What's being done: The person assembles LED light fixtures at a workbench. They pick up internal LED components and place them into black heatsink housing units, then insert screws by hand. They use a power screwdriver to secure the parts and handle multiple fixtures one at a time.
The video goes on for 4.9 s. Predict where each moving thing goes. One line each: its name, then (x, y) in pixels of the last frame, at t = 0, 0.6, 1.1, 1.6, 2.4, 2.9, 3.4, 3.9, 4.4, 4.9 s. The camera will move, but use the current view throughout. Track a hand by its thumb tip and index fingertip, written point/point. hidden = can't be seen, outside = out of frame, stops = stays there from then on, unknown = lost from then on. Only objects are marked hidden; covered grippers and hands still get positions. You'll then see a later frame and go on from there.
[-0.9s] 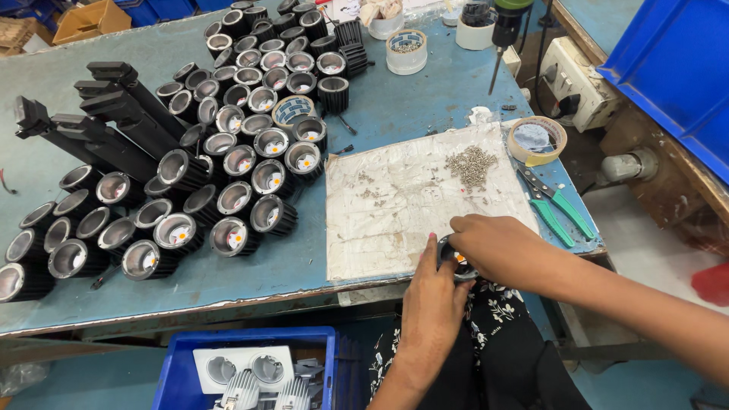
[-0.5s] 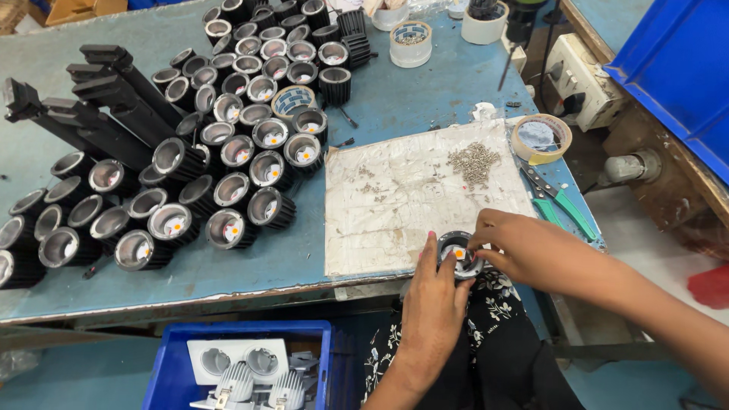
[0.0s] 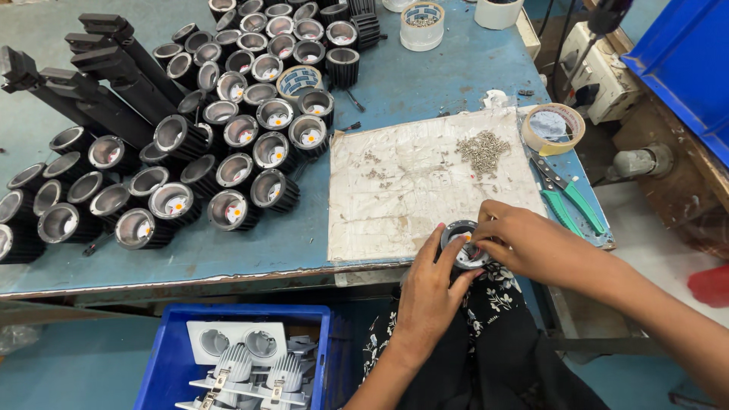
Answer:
black round heatsink housing with LED: (465, 245) (462, 243) (461, 245) (457, 249) (454, 250) (455, 252) (456, 256) (492, 295) (495, 301) (469, 252)
left hand: (480, 273)/(460, 234) (476, 272)/(457, 231) (477, 272)/(456, 236) (477, 272)/(448, 240) (474, 280)/(451, 245) (463, 283)/(452, 245) (458, 284)/(448, 258) (484, 327)/(484, 291) (484, 334)/(487, 298) (460, 281)/(463, 250)
right hand: (478, 249)/(470, 240) (477, 257)/(476, 241) (477, 256)/(473, 241) (474, 259)/(456, 238) (469, 255)/(450, 246) (470, 258)/(449, 243) (496, 256)/(484, 249) (498, 305)/(490, 289) (498, 310)/(489, 284) (503, 273)/(480, 255)

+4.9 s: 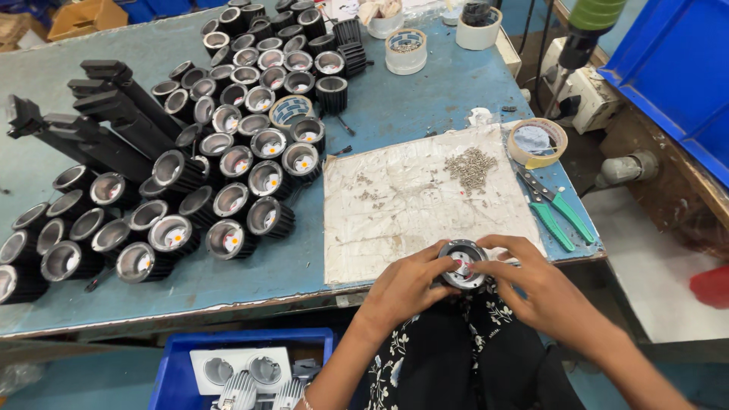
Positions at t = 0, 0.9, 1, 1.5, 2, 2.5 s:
left hand: (456, 293)/(457, 263) (451, 291)/(450, 272) (452, 290)/(450, 271) (468, 295)/(452, 265) (467, 291)/(448, 253) (472, 291)/(446, 250)
right hand: (497, 284)/(473, 266) (493, 274)/(473, 264) (491, 273)/(474, 263) (494, 267)/(469, 267) (461, 142)/(453, 127) (460, 150)/(451, 134)

